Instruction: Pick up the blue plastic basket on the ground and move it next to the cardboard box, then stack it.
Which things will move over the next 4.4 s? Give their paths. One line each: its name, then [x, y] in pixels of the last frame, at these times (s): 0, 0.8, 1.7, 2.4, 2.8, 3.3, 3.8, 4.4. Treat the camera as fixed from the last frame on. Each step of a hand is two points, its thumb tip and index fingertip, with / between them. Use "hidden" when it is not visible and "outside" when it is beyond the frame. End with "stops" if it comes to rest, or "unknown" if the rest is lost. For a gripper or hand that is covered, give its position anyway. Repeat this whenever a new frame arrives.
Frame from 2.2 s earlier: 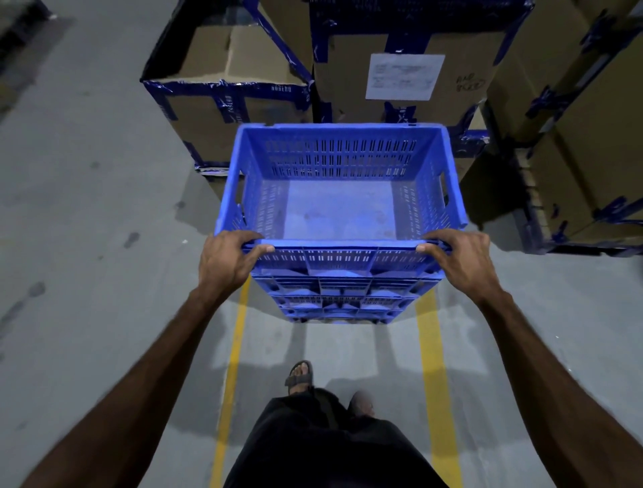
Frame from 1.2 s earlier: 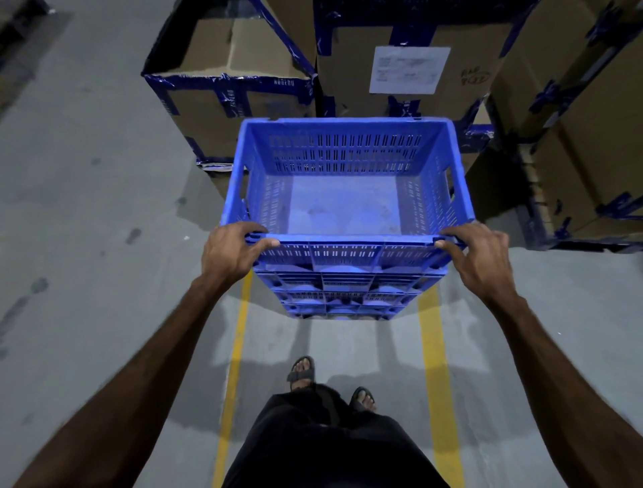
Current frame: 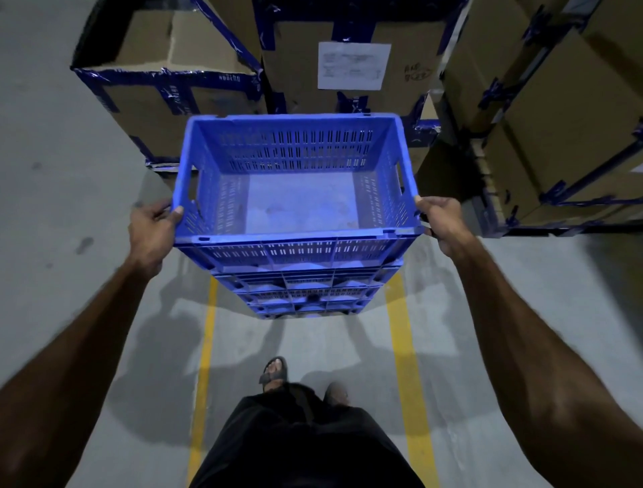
left hand: [181, 210]/[181, 200] [188, 209]/[185, 201] [189, 211]/[189, 201] [190, 209]/[191, 199] [190, 210]/[190, 199] [191, 210]/[191, 199] [197, 211]/[196, 200] [211, 183]/[203, 193]
right hand: [413, 196]/[410, 204] [421, 196]/[416, 202] [424, 195]/[419, 200] [423, 196]/[418, 198] [424, 196]/[418, 199] [426, 198]/[419, 200] [423, 196]/[418, 198] [393, 176]/[403, 183]

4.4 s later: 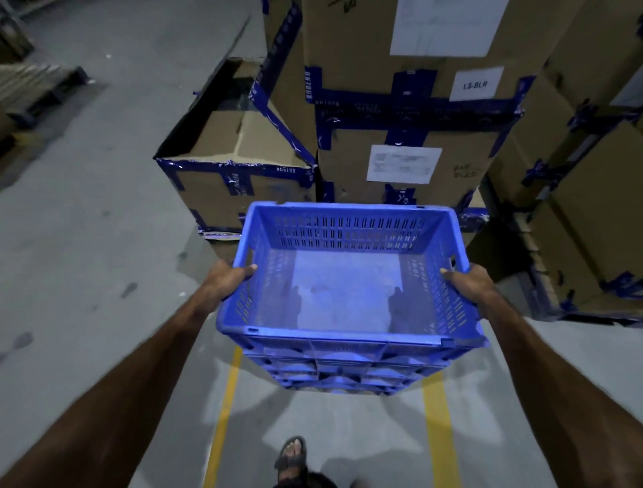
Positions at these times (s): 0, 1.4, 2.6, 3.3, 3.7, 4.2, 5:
left hand: [257, 267]/[249, 275] [256, 269]/[243, 270] [360, 231]/[360, 200] [353, 239]/[360, 200] [349, 239]/[361, 199] [317, 310]/[308, 271] outside/[288, 426]
right hand: [440, 271]/[451, 277] [443, 267]/[462, 278] [311, 309]/[327, 319] [311, 311]/[327, 322] [311, 310]/[330, 324] [365, 323]/[365, 318] outside

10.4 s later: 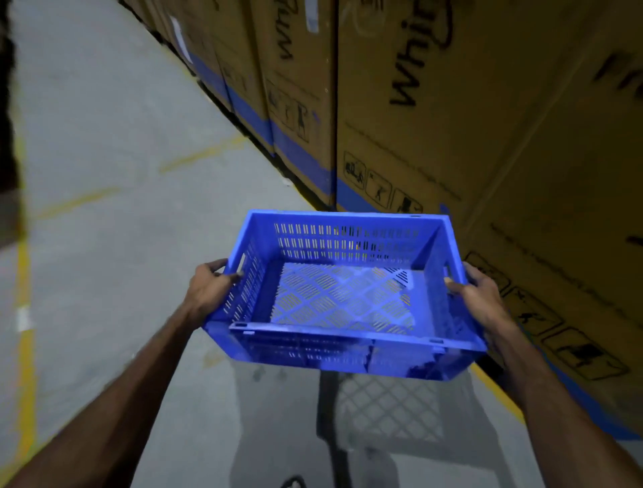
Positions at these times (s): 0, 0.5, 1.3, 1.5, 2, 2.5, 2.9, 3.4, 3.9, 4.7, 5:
blue plastic basket with lattice bottom: [345, 292] [83, 233] outside outside hidden hidden hidden hidden hidden hidden hidden
left hand: [241, 276]/[240, 268] outside unknown
right hand: [448, 284]/[444, 272] [348, 176]/[340, 147] outside outside unknown

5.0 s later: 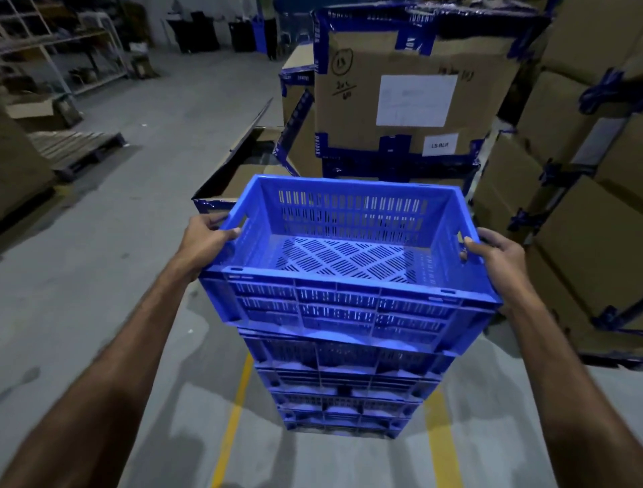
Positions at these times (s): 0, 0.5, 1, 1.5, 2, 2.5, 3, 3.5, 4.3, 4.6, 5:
blue plastic basket with lattice bottom: [350, 262] [341, 255] [325, 252] [340, 256] [350, 258] stops
left hand: [241, 229]/[234, 214] [257, 236]/[250, 219] [256, 274]/[257, 260] [261, 272]/[258, 262] [270, 277]/[269, 269] stops
right hand: [466, 239]/[469, 229] [456, 255]/[469, 244] [419, 291]/[418, 282] [433, 284]/[438, 281] [446, 280]/[450, 276] stops

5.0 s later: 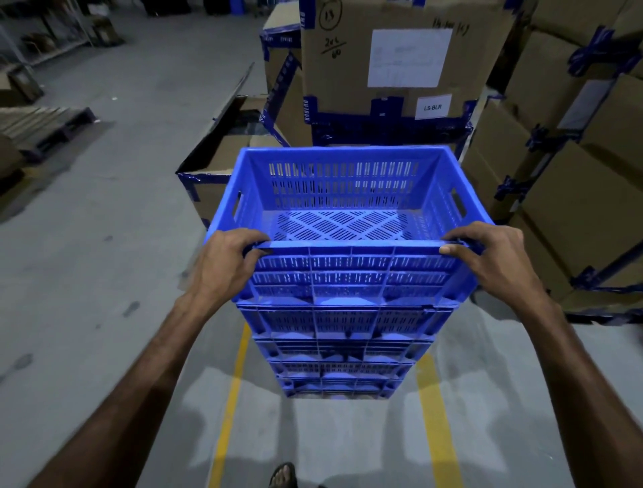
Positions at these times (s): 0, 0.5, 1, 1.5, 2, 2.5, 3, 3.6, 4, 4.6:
left hand: [263, 247]/[263, 240] [262, 248]/[263, 241] [262, 247]/[262, 241] [258, 217]/[251, 213] [258, 202]/[247, 201] [252, 210]/[242, 211] [247, 216]/[232, 216] [248, 216]/[232, 215] [252, 207]/[226, 209] [264, 174]/[234, 162]
right hand: [441, 243]/[446, 237] [441, 245]/[446, 241] [443, 245]/[448, 241] [458, 215]/[459, 210] [439, 198]/[451, 195] [444, 204]/[455, 205] [442, 207]/[461, 205] [440, 207]/[455, 208] [439, 197]/[458, 201] [433, 179]/[453, 176]

